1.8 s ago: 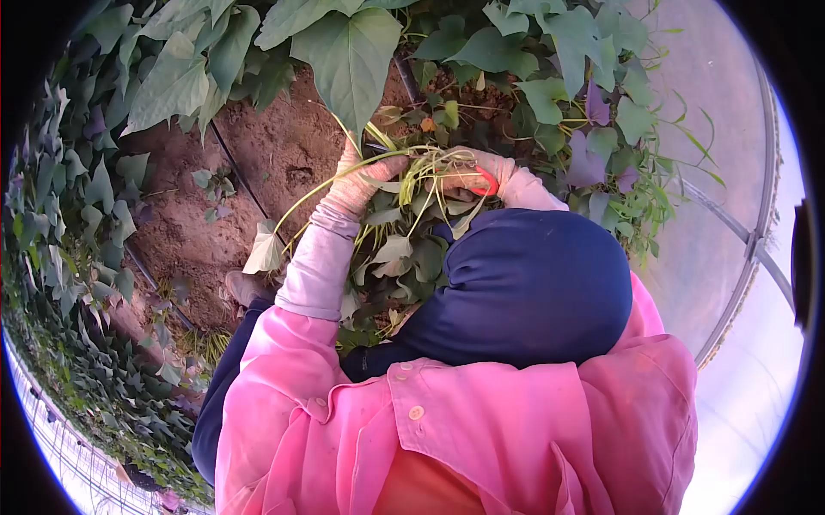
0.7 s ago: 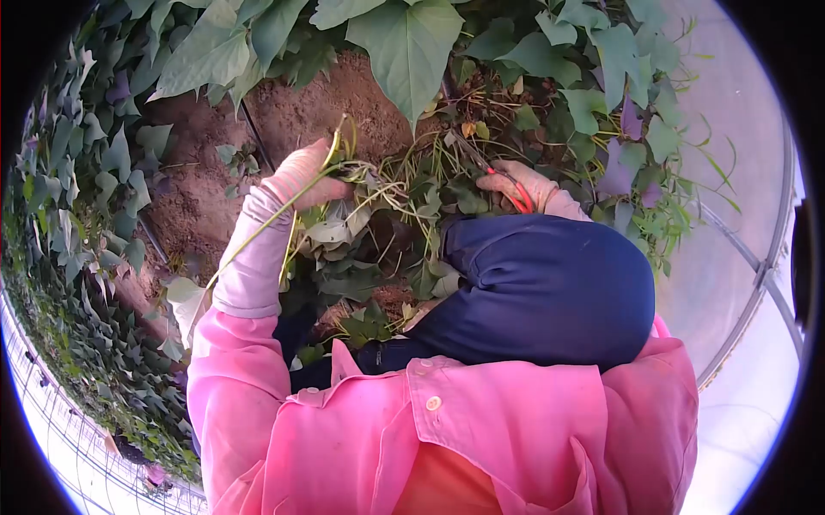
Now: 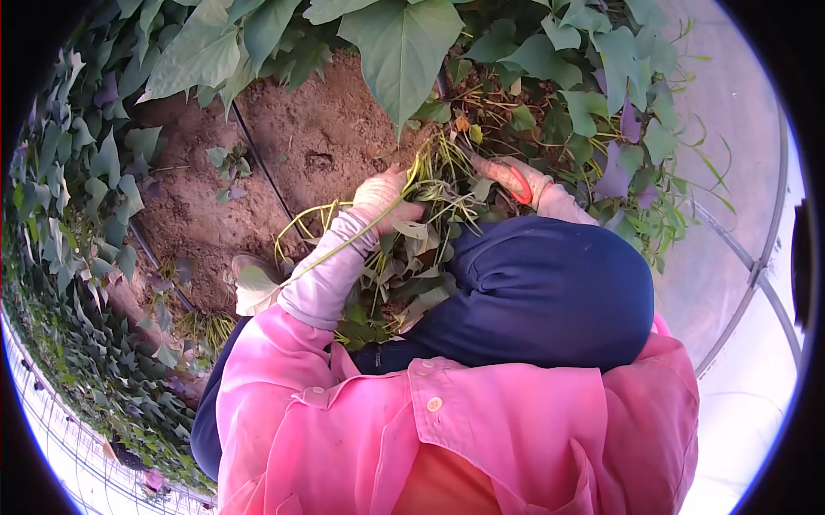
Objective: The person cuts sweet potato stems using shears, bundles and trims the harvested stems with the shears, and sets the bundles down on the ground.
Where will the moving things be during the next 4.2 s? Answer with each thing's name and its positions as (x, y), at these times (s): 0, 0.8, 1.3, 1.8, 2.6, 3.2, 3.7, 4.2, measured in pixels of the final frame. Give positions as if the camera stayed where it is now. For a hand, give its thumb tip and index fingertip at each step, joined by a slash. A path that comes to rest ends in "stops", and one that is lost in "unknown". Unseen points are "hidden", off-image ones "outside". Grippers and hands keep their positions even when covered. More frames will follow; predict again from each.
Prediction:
red-handled shears: (500, 173) (526, 171) (511, 150) (503, 163) (568, 142) (737, 308) (752, 243) (713, 390)
bundle of green sweet potato stems: (419, 221) (452, 224) (453, 219) (435, 228) (444, 229) (542, 362) (533, 304) (507, 384)
left hand: (417, 211)/(415, 177) (460, 239)/(461, 208) (463, 238)/(459, 207) (441, 231)/(436, 205) (443, 223)/(445, 167) (544, 371)/(582, 269) (509, 324)/(500, 253) (505, 360)/(511, 290)
right hand: (474, 161)/(473, 183) (508, 161)/(500, 170) (494, 148)/(492, 155) (480, 167)/(481, 165) (554, 177)/(530, 123) (684, 365)/(723, 251) (733, 257)/(737, 188) (647, 446)/(697, 366)

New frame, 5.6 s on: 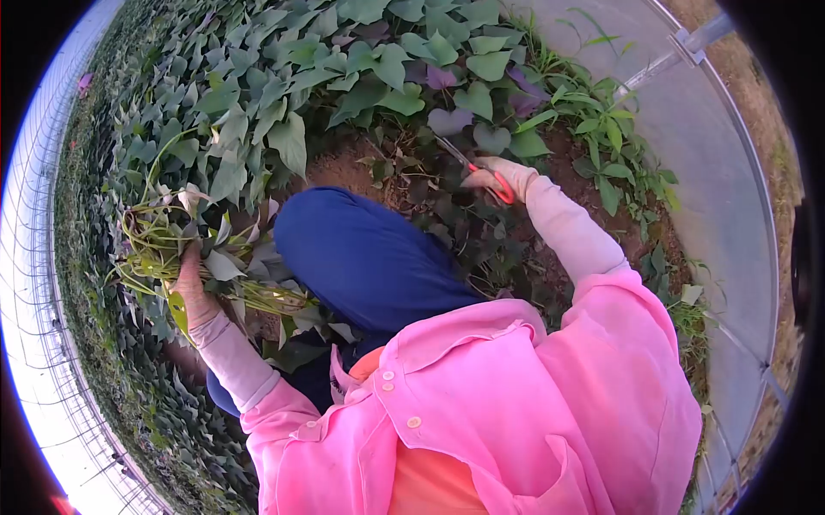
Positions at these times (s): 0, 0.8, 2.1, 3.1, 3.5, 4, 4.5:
red-handled shears: (477, 170) (503, 223) (508, 196) (499, 144) (494, 122) (528, 133) (479, 169)
bundle of green sweet potato stems: (193, 251) (225, 254) (277, 182) (359, 196) stops
left hand: (196, 243)/(187, 230) (235, 249)/(218, 236) (287, 179)/(281, 155) (398, 145)/(407, 135) (402, 181)/(416, 149) (374, 228)/(381, 190) (455, 141)/(460, 130)
right hand: (466, 180)/(466, 179) (498, 237)/(498, 232) (498, 186)/(501, 187) (432, 159)/(429, 146) (479, 128)/(486, 130) (517, 133)/(513, 138) (464, 169)/(465, 167)

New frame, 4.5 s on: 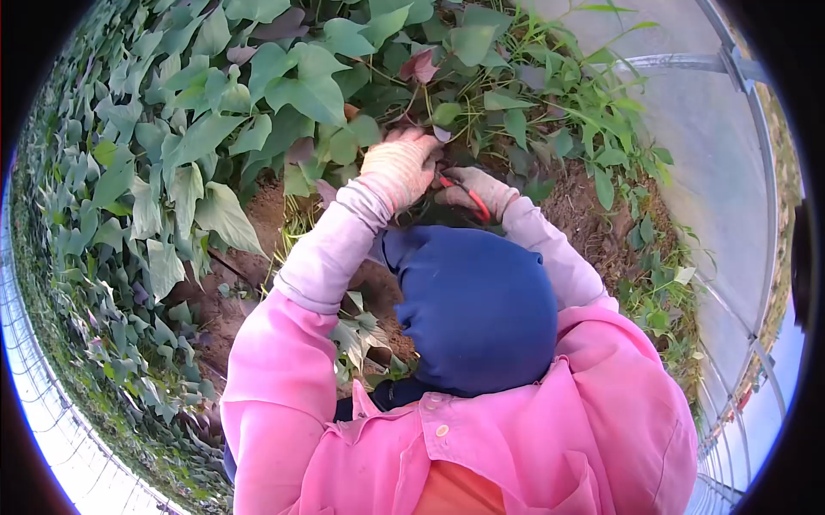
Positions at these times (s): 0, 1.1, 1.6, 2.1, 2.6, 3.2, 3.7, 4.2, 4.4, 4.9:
red-handled shears: (459, 189) (446, 162) (437, 157) (428, 154) (491, 175) (473, 175) (466, 178) (457, 163) (454, 166) (397, 175)
bundle of purple-ended sweet potato stems: hidden hidden hidden (372, 148) (325, 195) (287, 218) (384, 172) (384, 171) (388, 175) (378, 208)
left hand: (428, 169)/(431, 149) (395, 151)/(378, 118) (389, 159)/(370, 135) (378, 153)/(371, 137) (316, 202)/(316, 187) (316, 223)/(314, 210) (396, 181)/(389, 172) (397, 172)/(394, 176) (401, 184)/(398, 181) (393, 227)/(385, 199)
right hand: (442, 197)/(439, 185) (429, 167)/(438, 183) (413, 151)/(426, 172) (400, 145)/(415, 170) (477, 159)/(470, 174) (456, 173)/(455, 171) (441, 180)/(444, 177) (435, 152)/(431, 167) (433, 150)/(429, 160) (379, 193)/(375, 180)

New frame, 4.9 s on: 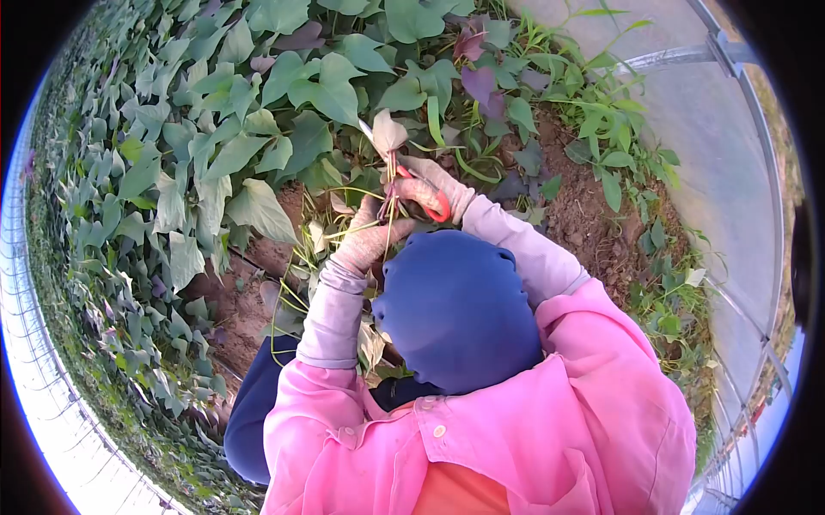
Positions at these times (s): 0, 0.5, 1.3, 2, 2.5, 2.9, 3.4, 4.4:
red-handled shears: (407, 175) (448, 97) (393, 170) (378, 152) (368, 151) (371, 105) (375, 123) (438, 137)
bundle of purple-ended sweet potato stems: (389, 206) (320, 122) (313, 209) (270, 168) (266, 167) (265, 171) (246, 182) (383, 170)
left hand: (404, 224)/(397, 199) (318, 109)/(315, 96) (326, 209)/(326, 194) (266, 148)/(266, 144) (265, 149)/(265, 145) (266, 159)/(268, 148) (249, 185)/(253, 173) (362, 171)/(355, 145)
right hand: (391, 192)/(387, 180) (434, 87)/(426, 95) (376, 169)/(391, 161) (345, 156)/(366, 161) (339, 154)/(359, 153) (357, 115)/(360, 96) (376, 123)/(366, 115) (471, 145)/(428, 160)

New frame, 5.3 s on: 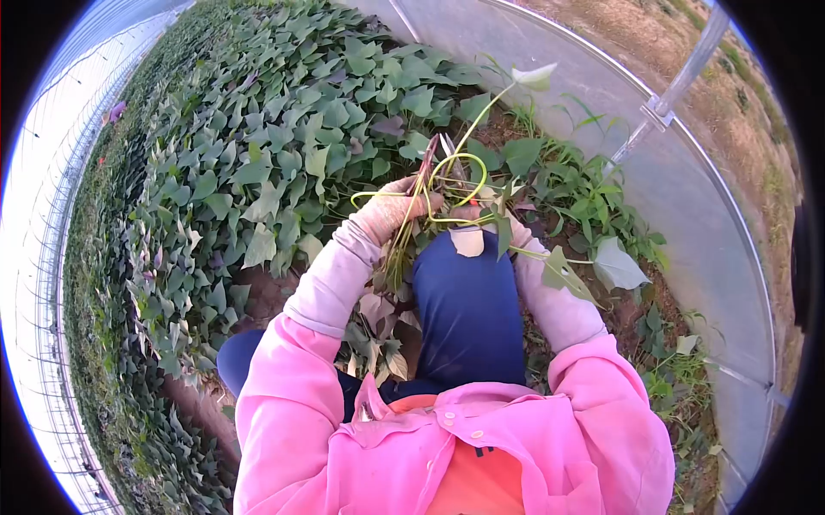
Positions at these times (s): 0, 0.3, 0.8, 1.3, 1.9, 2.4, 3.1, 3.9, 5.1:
red-handled shears: (464, 188) (502, 190) (550, 290) (539, 323) hidden hidden hidden hidden hidden
bundle of green sweet potato stems: (376, 322) (376, 322) (376, 322) (376, 322) (376, 322) (376, 322) (376, 322) (394, 321) (358, 288)
bundle of purple-ended sweet potato stems: (432, 203) (428, 201) (307, 219) (360, 263) (320, 292) (328, 292) (379, 286) (410, 238) (398, 273)
left hand: (437, 202)/(437, 186) (418, 188)/(418, 175) (275, 206)/(282, 192) (347, 255)/(348, 232) (317, 294)/(317, 265) (315, 285)/(316, 268) (398, 295)/(398, 275) (372, 283)/(358, 273) (325, 289)/(319, 270)
right hand: (489, 193)/(461, 199) (492, 195)/(484, 181) (548, 291)/(556, 279) (416, 262)/(391, 188) (336, 288)/(323, 255) (337, 296)/(326, 268) (369, 294)/(370, 268) (411, 200)/(414, 194) (383, 248)/(385, 237)

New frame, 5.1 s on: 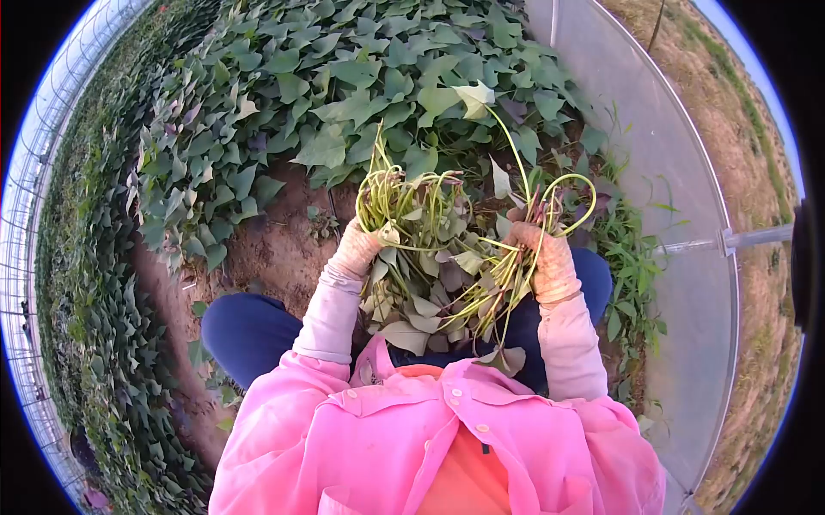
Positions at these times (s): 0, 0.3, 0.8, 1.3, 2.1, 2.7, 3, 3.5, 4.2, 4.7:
bundle of green sweet potato stems: (406, 238) (413, 245) (421, 257) (425, 258) (450, 209) (286, 204) (114, 228) (190, 394) (232, 394) hidden
bundle of purple-ended sweet potato stems: (516, 257) (502, 261) (492, 251) (488, 251) (487, 193) (324, 183) (129, 211) (202, 389) hidden hidden
left hand: (394, 227)/(395, 206) (414, 242)/(414, 211) (425, 262)/(435, 229) (421, 255)/(430, 228) (389, 224)/(376, 196) (328, 242)/(289, 177) (154, 248)/(124, 225) (195, 403)/(191, 379) (235, 399)/(221, 382) (225, 312)/(216, 305)
right hand: (518, 228)/(515, 216) (497, 242)/(497, 228) (498, 221)/(496, 209) (490, 230)/(489, 207) (483, 160)/(475, 152) (345, 154)/(330, 126) (239, 178)/(242, 118) (399, 181)/(407, 156) (563, 212)/(568, 206) (559, 325)/(570, 322)

